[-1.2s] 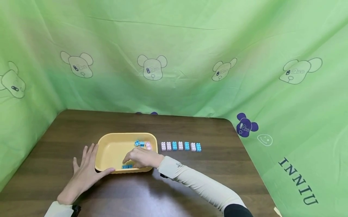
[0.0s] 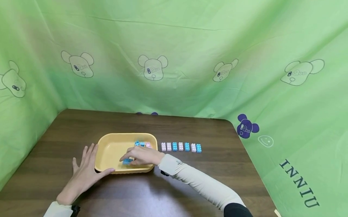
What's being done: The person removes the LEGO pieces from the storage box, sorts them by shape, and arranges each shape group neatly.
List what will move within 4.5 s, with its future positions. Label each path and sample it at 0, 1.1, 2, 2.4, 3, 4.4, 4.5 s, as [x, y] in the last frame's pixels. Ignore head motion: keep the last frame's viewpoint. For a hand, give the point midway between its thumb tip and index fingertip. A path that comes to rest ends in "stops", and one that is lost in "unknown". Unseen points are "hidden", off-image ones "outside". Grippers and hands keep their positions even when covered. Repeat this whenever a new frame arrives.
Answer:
blue rectangular LEGO brick: [127, 162] [149, 153] [172, 146] [185, 145] [198, 145] [205, 147] [205, 147]
right hand: [134, 164] [154, 154] [178, 147] [192, 146] [206, 147] [212, 148] [212, 148]

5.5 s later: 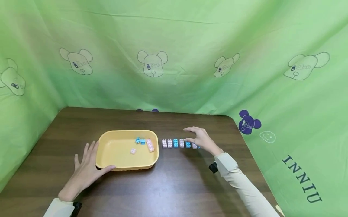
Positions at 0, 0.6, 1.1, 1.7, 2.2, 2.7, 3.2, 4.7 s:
small pink square LEGO brick: [133, 151] [133, 151] [133, 151] [133, 151] [133, 151] [132, 150] [141, 144] [165, 151]
right hand: [193, 135] [167, 136] [151, 142] [141, 149] [142, 151] [141, 151] [149, 145] [173, 152]

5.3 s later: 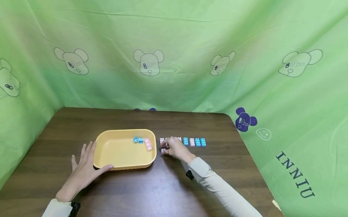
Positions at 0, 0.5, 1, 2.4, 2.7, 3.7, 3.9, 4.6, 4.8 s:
small blue square LEGO brick: [136, 140] [136, 140] [136, 140] hidden hidden [139, 138] [141, 139] [153, 140] [160, 142]
right hand: [170, 150] [163, 138] [153, 136] unknown

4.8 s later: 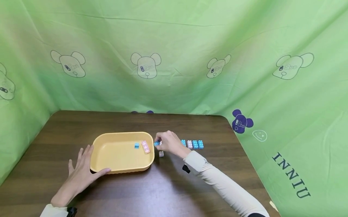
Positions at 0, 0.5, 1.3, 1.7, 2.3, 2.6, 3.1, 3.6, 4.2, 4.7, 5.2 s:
small blue square LEGO brick: [157, 143] [165, 147] [167, 153] stops
right hand: [166, 145] [173, 148] [175, 153] [176, 151] [167, 135] [158, 135] [145, 139] [143, 142] [143, 148] stops

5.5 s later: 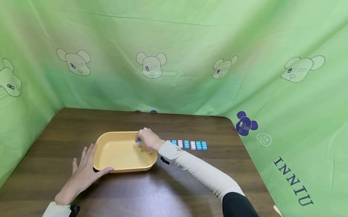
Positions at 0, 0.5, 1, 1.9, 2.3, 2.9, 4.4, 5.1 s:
small blue square LEGO brick: [139, 142] [145, 141] [156, 140] [171, 148] [176, 152] [176, 153] [175, 153] hidden
right hand: [145, 145] [151, 142] [163, 140] [180, 149] [184, 153] [183, 154] [159, 139] [158, 149]

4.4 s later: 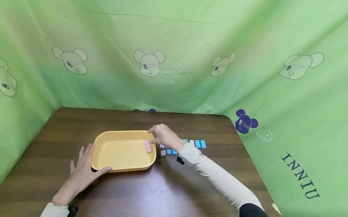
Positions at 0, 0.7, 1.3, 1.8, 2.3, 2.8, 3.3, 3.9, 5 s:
long pink LEGO brick: [147, 146] hidden hidden hidden [145, 146] [148, 144] [151, 142] [156, 142] [166, 147]
right hand: [158, 138] [157, 148] [158, 147] [155, 147] [152, 143] [154, 142] [157, 141] [162, 137] [175, 146]

